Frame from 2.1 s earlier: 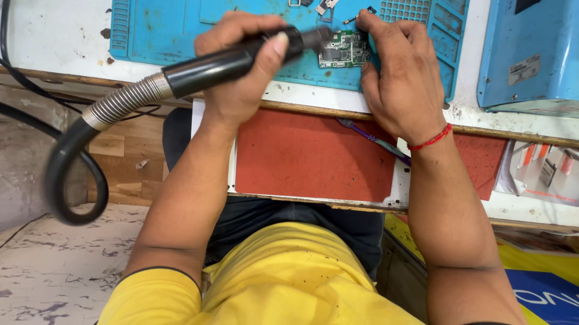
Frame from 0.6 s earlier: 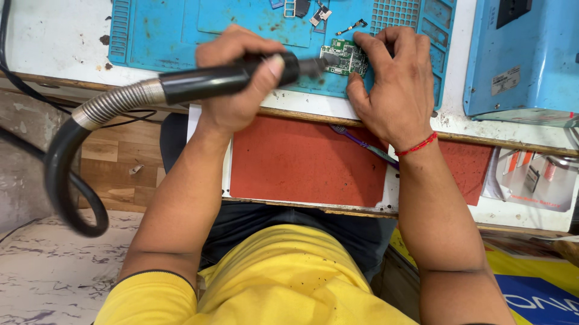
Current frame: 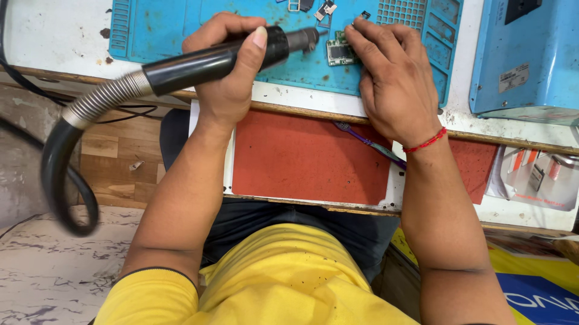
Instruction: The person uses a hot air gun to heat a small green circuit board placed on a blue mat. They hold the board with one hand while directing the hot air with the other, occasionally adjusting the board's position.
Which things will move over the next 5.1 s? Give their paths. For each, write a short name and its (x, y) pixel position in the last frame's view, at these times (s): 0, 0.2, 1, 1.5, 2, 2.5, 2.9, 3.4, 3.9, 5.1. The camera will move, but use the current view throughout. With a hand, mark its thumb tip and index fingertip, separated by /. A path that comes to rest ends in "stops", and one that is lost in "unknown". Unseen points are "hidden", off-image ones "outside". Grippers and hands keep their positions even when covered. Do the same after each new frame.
black hot air gun with hose: (217, 61) (222, 67) (232, 74) (233, 80) (235, 73) (229, 68) (233, 77) (217, 68) (223, 68) (218, 63)
left hand: (260, 36)/(262, 31) (272, 46)/(272, 41) (287, 64)/(286, 48) (293, 75)/(291, 54) (290, 66)/(288, 54) (279, 54)/(277, 36) (292, 71)/(290, 52) (267, 45)/(268, 39) stops
right hand: (371, 70)/(351, 35) (372, 68)/(355, 34) (378, 71)/(372, 33) (370, 71)/(364, 34) (365, 73)/(365, 32) (360, 71)/(361, 29) (365, 72)/(359, 30) (369, 73)/(357, 39) stops

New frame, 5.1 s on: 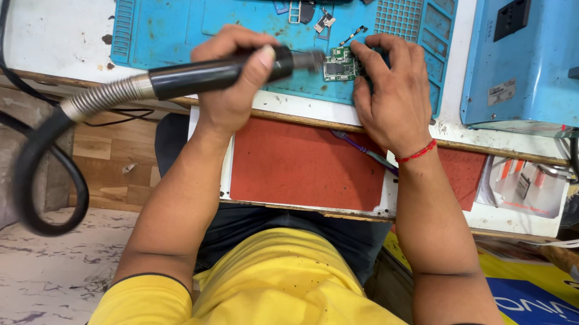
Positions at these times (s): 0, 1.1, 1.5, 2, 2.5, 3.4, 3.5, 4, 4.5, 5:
black hot air gun with hose: (220, 73) (234, 79) (235, 85) (224, 76) (230, 77) (218, 79) (220, 83) (235, 92) (231, 85) (226, 82)
left hand: (267, 56)/(270, 49) (282, 63)/(278, 52) (287, 74)/(282, 60) (269, 53)/(265, 43) (278, 57)/(274, 46) (271, 59)/(268, 46) (275, 67)/(274, 55) (291, 84)/(286, 66) (276, 70)/(273, 56) (278, 71)/(279, 57)

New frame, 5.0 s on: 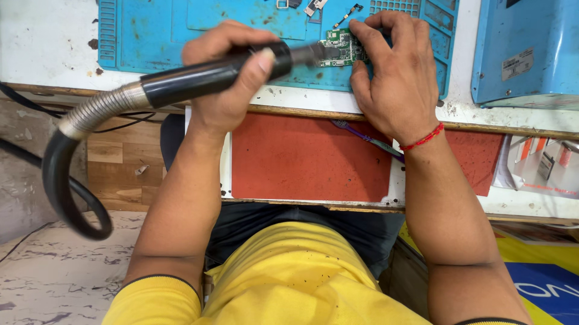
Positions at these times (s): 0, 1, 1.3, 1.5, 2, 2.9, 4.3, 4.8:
left hand: (270, 61)/(271, 44) (268, 57)/(268, 41) (266, 52)/(264, 39) (266, 49)/(268, 38) (273, 60)/(272, 46) (279, 64)/(275, 51) (270, 49)/(265, 34) (274, 62)/(273, 48)

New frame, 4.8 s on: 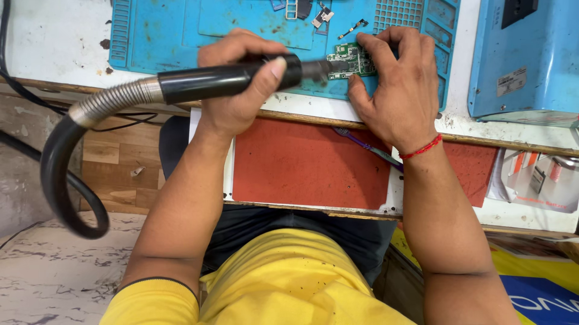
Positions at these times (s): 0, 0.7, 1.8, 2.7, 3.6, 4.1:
black hot air gun with hose: (229, 79) (232, 80) (230, 82) hidden outside outside
right hand: (358, 81)/(364, 45) (355, 81)/(364, 46) (359, 82)/(364, 46) (360, 80)/(368, 48) (361, 80)/(373, 48) (363, 80)/(376, 49)

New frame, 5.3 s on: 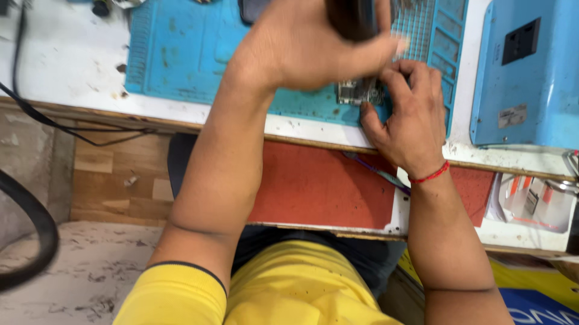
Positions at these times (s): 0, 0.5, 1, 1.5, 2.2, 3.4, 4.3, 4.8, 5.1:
black hot air gun with hose: (353, 20) (357, 22) (355, 18) (341, 22) (341, 22) (349, 22) (348, 23) (361, 28) (343, 25)
left hand: (405, 42)/(387, 36) (385, 38)/(371, 45) (387, 34)/(371, 43) (373, 38)/(359, 44) (372, 34)/(355, 42) (380, 34)/(359, 41) (385, 44)/(369, 54) (399, 51)/(388, 48) (384, 44)/(367, 49)

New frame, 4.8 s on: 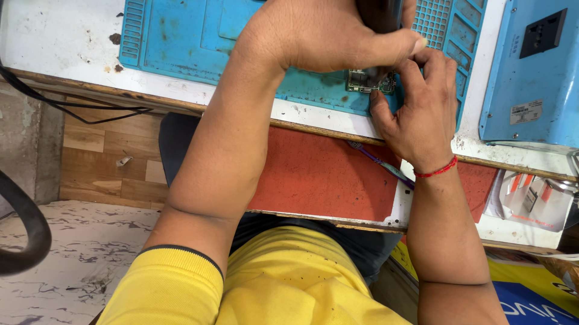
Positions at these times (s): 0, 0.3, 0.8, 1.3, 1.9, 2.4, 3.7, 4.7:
black hot air gun with hose: (380, 17) (360, 13) (371, 12) (363, 12) stops
left hand: (420, 43)/(406, 40) (403, 35)/(383, 40) (399, 33)/(386, 39) (408, 37)/(392, 44) (394, 30)/(368, 41) (404, 31)/(385, 36) (399, 31)/(381, 33) (405, 34)/(390, 33)

